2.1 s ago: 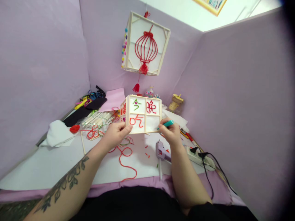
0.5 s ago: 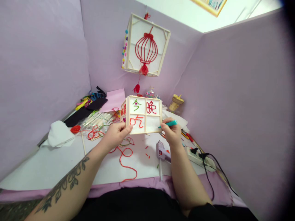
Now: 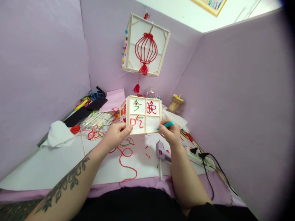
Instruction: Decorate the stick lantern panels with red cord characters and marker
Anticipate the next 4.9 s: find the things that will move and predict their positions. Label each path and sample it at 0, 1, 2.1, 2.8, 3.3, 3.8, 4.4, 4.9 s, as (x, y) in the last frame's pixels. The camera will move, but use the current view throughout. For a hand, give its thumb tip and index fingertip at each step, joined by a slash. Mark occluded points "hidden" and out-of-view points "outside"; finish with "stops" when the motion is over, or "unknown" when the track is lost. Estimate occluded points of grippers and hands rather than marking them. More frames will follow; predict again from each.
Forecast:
right hand: (160, 126)/(161, 127) (159, 125)/(160, 127) (160, 126)/(161, 127) (161, 123)/(162, 125) (160, 125)/(161, 126) (158, 125)/(160, 128) (156, 126)/(156, 126) (166, 120)/(165, 120)

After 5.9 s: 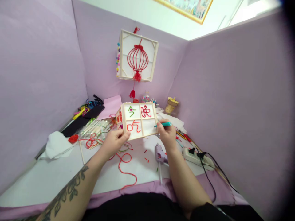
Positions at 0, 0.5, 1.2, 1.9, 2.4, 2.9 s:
teal green marker: (164, 125) (162, 123) (155, 125) (176, 135) (166, 140) (173, 134)
left hand: (130, 133)/(122, 141) (132, 134)/(122, 142) (131, 133)/(123, 142) (126, 131)/(120, 137) (125, 134)/(118, 139) (122, 128)/(116, 136)
right hand: (158, 123)/(158, 126) (155, 122)/(156, 122) (150, 127)/(150, 123) (171, 131)/(171, 129) (157, 141)/(160, 134) (172, 141)/(170, 140)

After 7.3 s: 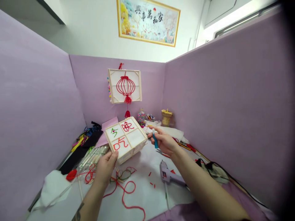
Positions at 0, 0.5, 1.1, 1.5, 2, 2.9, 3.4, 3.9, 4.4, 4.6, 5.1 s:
stick lantern box with cord characters: hidden (127, 138) (127, 138) (127, 138) (127, 138) (128, 138) (128, 138) (129, 138) (133, 141) (135, 142) (130, 138)
blue marker: (155, 141) (157, 144) (166, 140) (164, 152) (167, 142) (169, 134) (170, 138) (168, 138) (158, 142) (158, 144) (161, 142)
right hand: (153, 132)/(152, 131) (157, 130)/(153, 136) (163, 147)/(161, 133) (162, 150)/(161, 141) (166, 137)/(170, 137) (167, 139)/(169, 133) (174, 134)/(171, 135) (169, 137)/(166, 135) (153, 143)/(153, 143) (153, 146)/(154, 146) (153, 140)/(157, 138)

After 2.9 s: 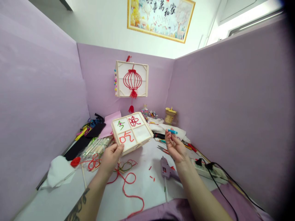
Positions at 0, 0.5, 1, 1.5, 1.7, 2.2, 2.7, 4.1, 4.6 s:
stick lantern box with cord characters: (132, 131) (132, 131) (133, 132) (137, 135) (138, 135) (134, 131) (134, 133) (141, 138) (142, 138)
blue marker: (172, 131) (173, 135) (173, 134) (162, 137) (162, 139) (164, 138) (162, 132) (133, 110) (144, 98)
left hand: (123, 144)/(120, 154) (123, 145)/(121, 154) (123, 145)/(120, 154) (126, 148)/(123, 157) (127, 149)/(123, 158) (127, 146)/(122, 157) (114, 137)/(111, 139) (129, 133)/(122, 139) (130, 131)/(122, 139)
right hand: (170, 135)/(173, 130) (178, 132)/(175, 132) (174, 133)/(170, 131) (157, 138)/(157, 138) (156, 140)/(157, 141) (157, 136)/(160, 133) (154, 132)/(159, 130) (134, 118)/(128, 116) (138, 105)/(133, 102)

